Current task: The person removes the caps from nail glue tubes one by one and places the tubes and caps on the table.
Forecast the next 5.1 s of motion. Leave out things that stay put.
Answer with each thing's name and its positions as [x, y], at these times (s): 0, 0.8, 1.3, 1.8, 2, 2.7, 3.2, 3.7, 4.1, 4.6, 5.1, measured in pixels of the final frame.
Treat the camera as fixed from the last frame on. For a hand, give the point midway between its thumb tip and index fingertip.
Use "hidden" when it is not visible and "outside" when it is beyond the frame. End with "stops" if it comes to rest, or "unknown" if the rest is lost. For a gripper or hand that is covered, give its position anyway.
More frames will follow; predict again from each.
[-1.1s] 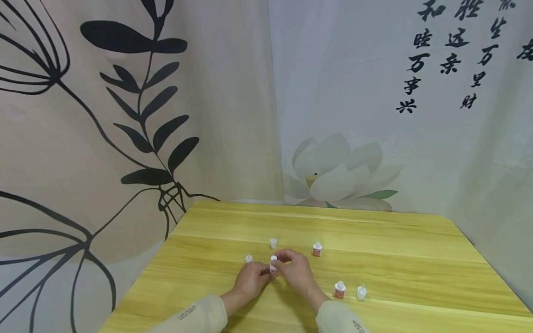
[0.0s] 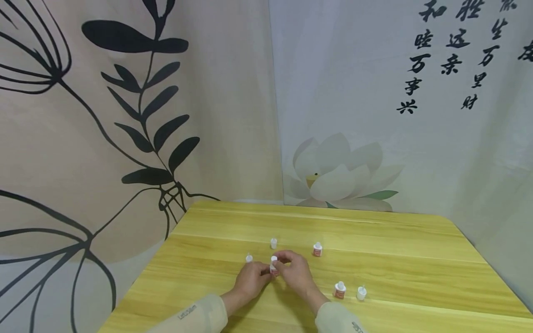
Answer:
white nail glue cap with brush: [274, 261] [274, 261] [274, 261] [274, 261] [274, 261] [274, 260] [275, 256] [277, 253] [278, 251] [280, 250] [282, 249]
right hand: [268, 258] [268, 258] [268, 259] [267, 259] [267, 259] [267, 259] [267, 254] [270, 251] [272, 248] [274, 247] [276, 246]

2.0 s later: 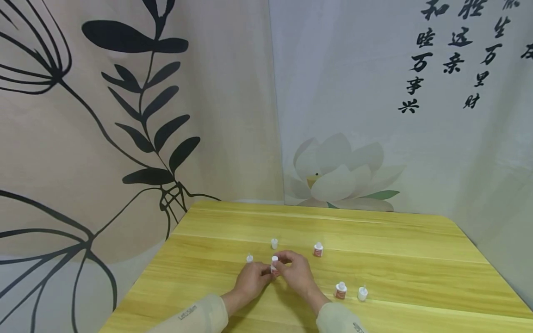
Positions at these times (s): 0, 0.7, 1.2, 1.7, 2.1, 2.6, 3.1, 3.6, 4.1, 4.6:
white nail glue cap with brush: [275, 261] [274, 260] [276, 256] [278, 253] [279, 251] [281, 250] [283, 249] [284, 249] [287, 247] [289, 245]
right hand: [268, 259] [268, 259] [268, 254] [271, 251] [273, 248] [275, 247] [277, 246] [279, 245] [282, 243] [285, 242]

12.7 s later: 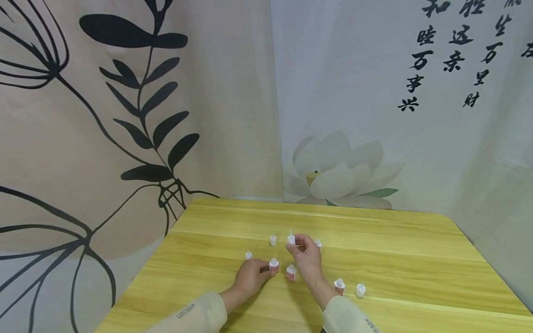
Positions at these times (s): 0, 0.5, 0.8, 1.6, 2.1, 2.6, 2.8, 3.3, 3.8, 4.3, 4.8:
white nail glue cap with brush: [291, 240] [291, 239] [291, 238] [305, 226] [322, 220] [346, 219] [352, 220] [356, 228] [356, 237] [356, 248] [354, 253]
right hand: [285, 241] [284, 240] [284, 238] [297, 227] [315, 222] [337, 221] [343, 222] [347, 229] [347, 239] [349, 248] [347, 255]

